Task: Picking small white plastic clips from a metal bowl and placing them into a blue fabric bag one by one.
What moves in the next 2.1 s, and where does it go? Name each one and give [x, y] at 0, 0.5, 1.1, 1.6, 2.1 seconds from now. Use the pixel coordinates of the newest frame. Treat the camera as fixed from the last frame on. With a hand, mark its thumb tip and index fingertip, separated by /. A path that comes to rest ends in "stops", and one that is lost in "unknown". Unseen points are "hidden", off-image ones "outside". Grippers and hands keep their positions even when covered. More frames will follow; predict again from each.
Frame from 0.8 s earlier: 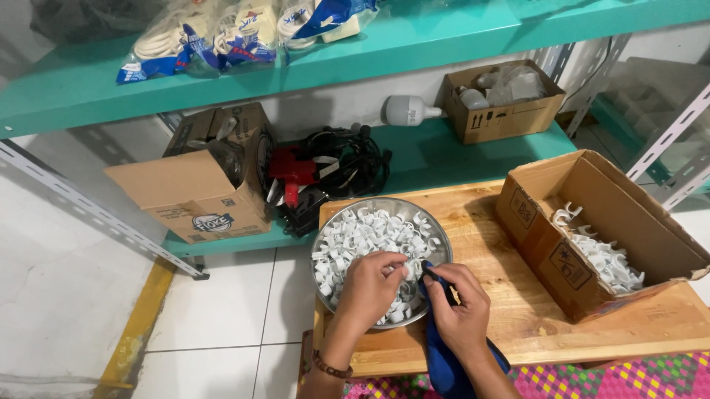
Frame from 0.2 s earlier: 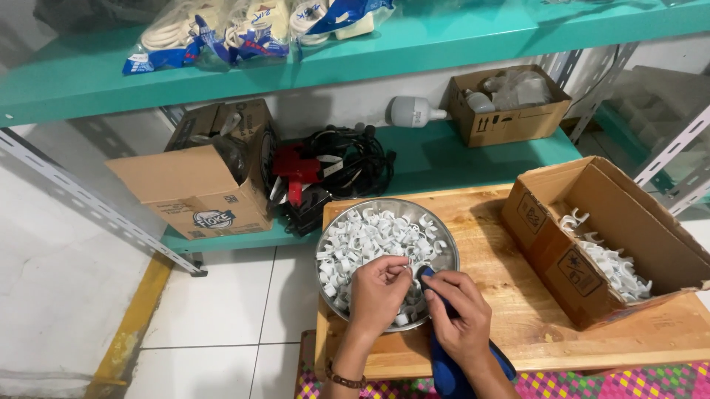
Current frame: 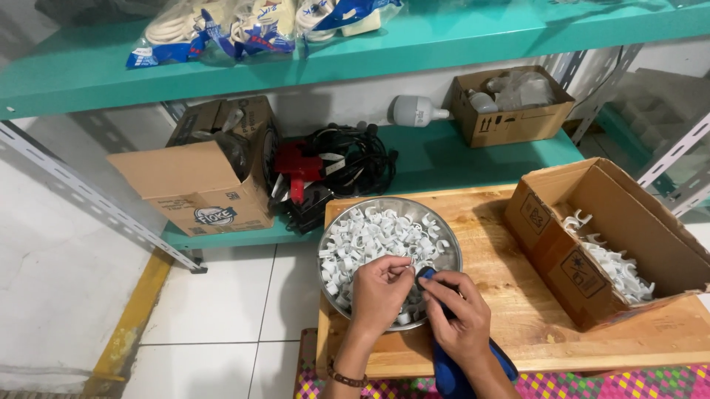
small white plastic clip: [413, 265] [415, 268] [422, 284] [426, 283] [425, 278]
left hand: [413, 270]/[416, 262] [413, 272]/[417, 259] [419, 278]/[426, 267] [423, 276]/[429, 271] [432, 286]/[431, 266]

